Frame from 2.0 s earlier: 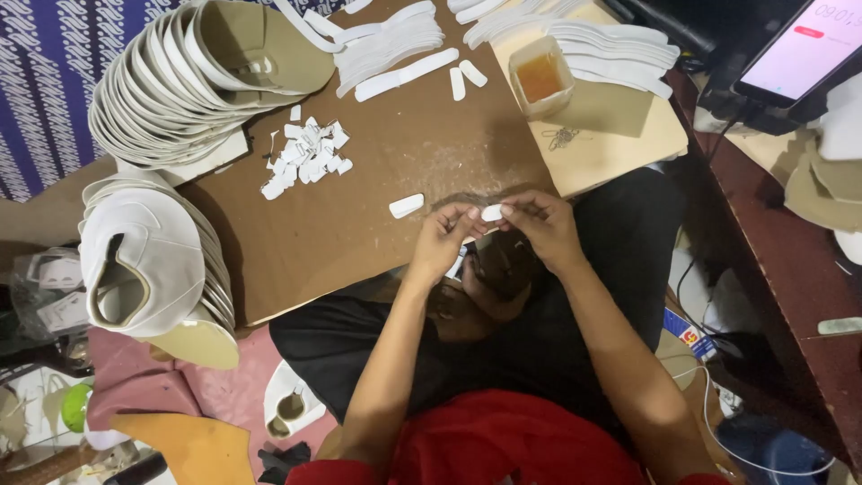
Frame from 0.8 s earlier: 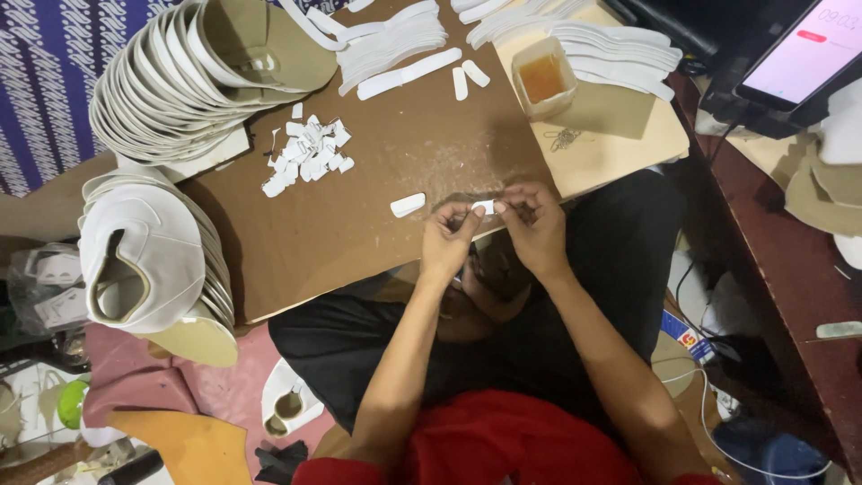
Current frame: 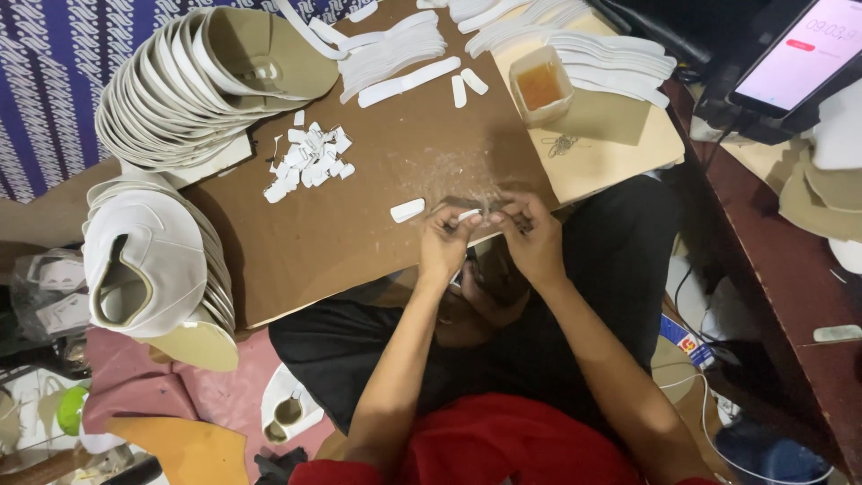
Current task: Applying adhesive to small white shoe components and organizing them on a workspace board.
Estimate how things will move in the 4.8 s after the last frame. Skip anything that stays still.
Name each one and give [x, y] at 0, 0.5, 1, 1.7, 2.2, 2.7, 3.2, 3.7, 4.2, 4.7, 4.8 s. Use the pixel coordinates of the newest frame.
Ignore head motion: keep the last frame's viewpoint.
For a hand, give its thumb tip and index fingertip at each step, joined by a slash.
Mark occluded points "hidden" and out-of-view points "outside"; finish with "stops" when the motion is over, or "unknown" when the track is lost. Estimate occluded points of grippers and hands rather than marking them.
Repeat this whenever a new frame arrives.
small white strap tab: [470, 214] [478, 221] [480, 214] [479, 214] [491, 212] [489, 211] [494, 200] [497, 201] [488, 201] [468, 206] [473, 204]
left hand: [479, 216]/[475, 214] [494, 221]/[490, 221] [497, 214]/[495, 209] [490, 214]/[484, 213] [488, 208]/[487, 207] [474, 197]/[481, 211] [497, 208]/[493, 206] [485, 205]/[489, 202] [484, 200]/[483, 198] stops
right hand: [493, 211]/[505, 198] [488, 214]/[492, 213] [497, 206]/[496, 210] [489, 211]/[490, 202] [501, 204]/[499, 207] [502, 204]/[502, 201] [509, 194]/[507, 195] [496, 198]/[508, 185] [490, 205]/[497, 193] stops

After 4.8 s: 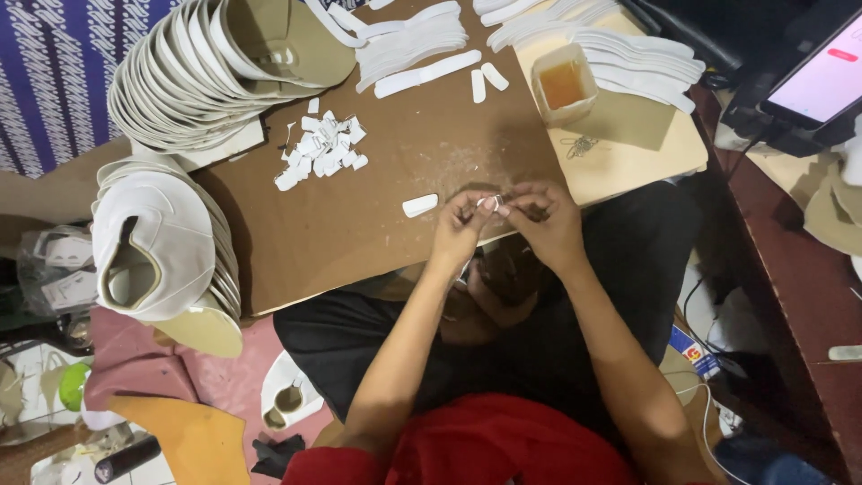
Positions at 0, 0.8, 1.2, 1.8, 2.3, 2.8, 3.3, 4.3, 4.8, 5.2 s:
small white strap tab: [489, 202] [484, 211] [472, 209] [303, 138] hidden hidden hidden hidden hidden hidden
small white strap tab: [478, 85] [478, 85] [478, 85] [478, 85] [478, 85] [478, 85] [479, 140] [613, 161] stops
small white strap tab: [494, 77] [494, 77] [494, 77] [494, 77] [494, 77] [494, 77] [489, 120] [486, 127] stops
left hand: [497, 198]/[499, 194] [504, 217]/[495, 214] [467, 209]/[467, 206] [311, 136]/[309, 142] [465, 110]/[468, 117] [472, 92]/[464, 85] [483, 156]/[482, 161] [591, 153]/[587, 146] [577, 148]/[576, 146] [531, 157]/[544, 152]
right hand: [502, 208]/[516, 190] [502, 204]/[513, 189] [478, 202]/[488, 185] [522, 167]/[522, 167] [517, 172]/[521, 169] [521, 170]/[526, 169] [500, 154]/[516, 158] [615, 161]/[610, 157] stops

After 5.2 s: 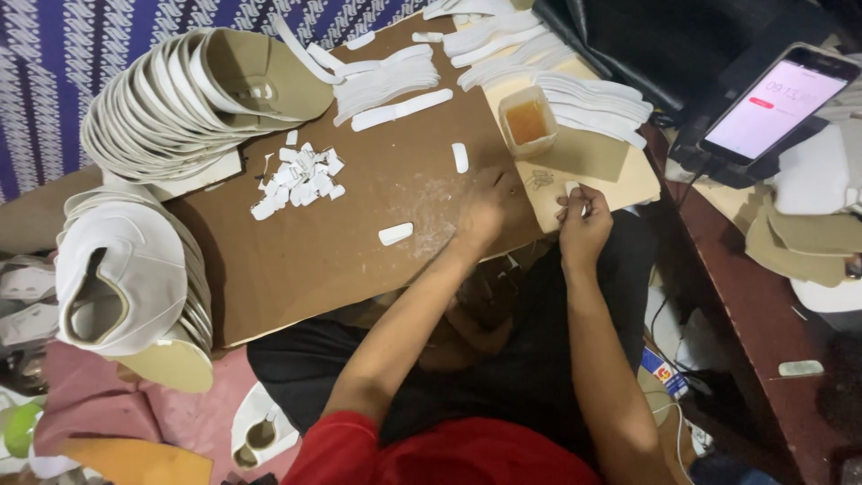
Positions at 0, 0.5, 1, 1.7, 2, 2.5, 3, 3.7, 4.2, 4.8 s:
small white strap tab: [572, 190] [573, 191] [570, 190] [559, 192] [559, 191] [563, 193] [562, 191] [521, 210] [480, 228] [469, 235]
bunch of small metal rings: [539, 178] hidden hidden [499, 195] [496, 194] stops
left hand: [501, 186]/[513, 181] [553, 191]/[546, 175] [543, 195]/[545, 182] [492, 197]/[487, 177] [542, 202]/[534, 186] [546, 195]/[533, 189] [537, 209]/[537, 194] [473, 201]/[471, 196] [459, 227]/[458, 219] [456, 237]/[452, 226]
right hand: [577, 191]/[575, 184] [575, 192]/[573, 186] [575, 191]/[573, 186] [566, 192]/[565, 187] [568, 192]/[567, 186] [569, 193]/[567, 189] [570, 193]/[567, 189] [510, 204]/[513, 201] [467, 225]/[474, 212] [449, 235]/[454, 227]

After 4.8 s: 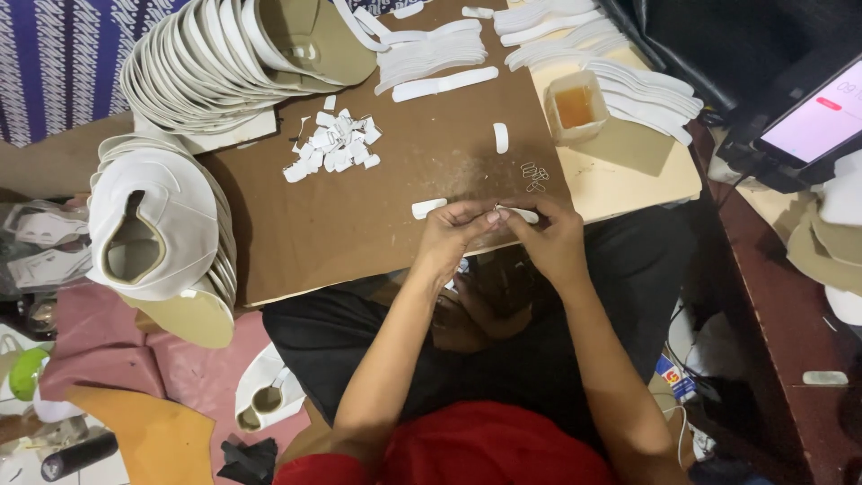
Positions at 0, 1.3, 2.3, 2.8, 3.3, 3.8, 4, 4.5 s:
small white strap tab: [519, 213] [505, 227] [489, 232] [492, 231] [491, 232] [491, 225] [495, 222] [486, 226]
left hand: [502, 215]/[497, 204] [482, 224]/[486, 218] [491, 233]/[478, 220] [506, 248]/[490, 218] [501, 240]/[490, 219] [490, 228]/[479, 209] [475, 232]/[479, 221] [498, 230]/[495, 226]
right hand: [498, 212]/[504, 204] [492, 238]/[497, 215] [494, 228]/[498, 223] [499, 230]/[506, 221] [498, 233]/[500, 225] [504, 224]/[506, 219] [507, 220]/[509, 215] [501, 225]/[504, 221]

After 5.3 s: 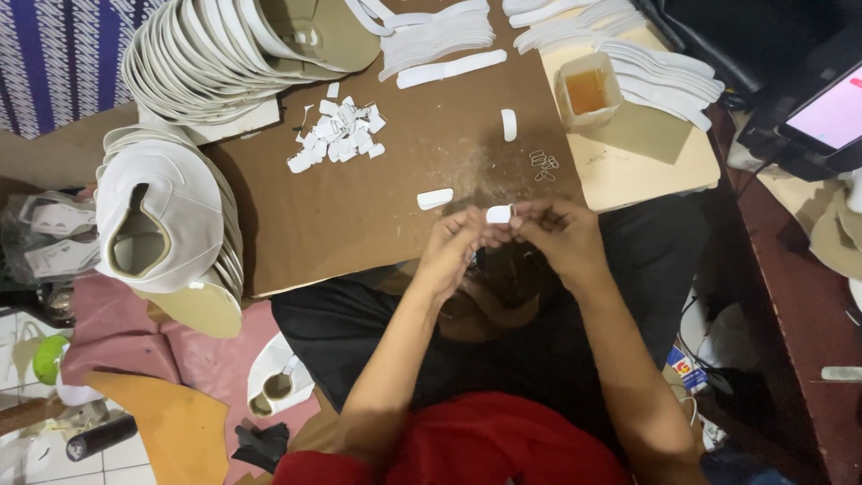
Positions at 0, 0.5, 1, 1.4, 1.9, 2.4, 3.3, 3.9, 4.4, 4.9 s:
small white strap tab: [498, 214] [494, 218] [489, 223] [500, 215] [495, 221] [486, 229] [454, 206] [342, 134] hidden hidden
small white strap tab: [509, 124] [509, 124] [509, 124] [509, 124] [509, 124] [509, 124] [509, 124] [509, 124] [509, 124] [550, 174]
left hand: [483, 216]/[494, 226] [502, 226]/[498, 227] [503, 228]/[495, 231] [503, 238]/[502, 224] [493, 218]/[489, 208] [471, 221]/[485, 220] [449, 206]/[451, 198] [355, 131]/[341, 128] [522, 122]/[500, 118] [554, 187]/[551, 184]
right hand: [510, 222]/[516, 207] [509, 225]/[512, 213] [503, 224]/[502, 213] [510, 212]/[514, 209] [506, 221]/[511, 214] [502, 218]/[499, 215] [478, 211]/[483, 190] [517, 197]/[519, 187] [542, 179]/[545, 172] [544, 167]/[548, 166]

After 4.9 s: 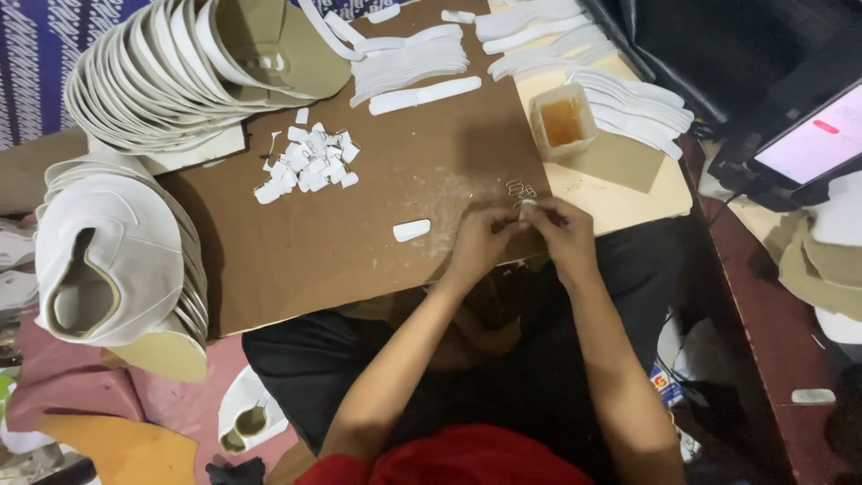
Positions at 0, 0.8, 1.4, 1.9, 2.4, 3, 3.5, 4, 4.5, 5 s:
small white strap tab: [527, 207] [519, 206] [523, 198] [528, 203] [527, 208] [523, 216] [511, 222] [501, 223] [495, 226] [505, 230]
left hand: [531, 222]/[528, 218] [505, 190]/[499, 185] [500, 191]/[501, 185] [504, 206]/[507, 191] [507, 207]/[511, 197] [506, 211]/[507, 205] [500, 213]/[497, 206] [488, 213]/[489, 211] [499, 224]/[490, 222] [496, 230]/[498, 228]
right hand: [520, 203]/[524, 202] [518, 206]/[525, 199] [527, 195]/[534, 179] [522, 204]/[531, 196] [522, 206]/[530, 198] [511, 216]/[520, 204] [495, 232]/[499, 211] [496, 233]/[496, 215] [491, 238]/[490, 220] [491, 246]/[497, 221]

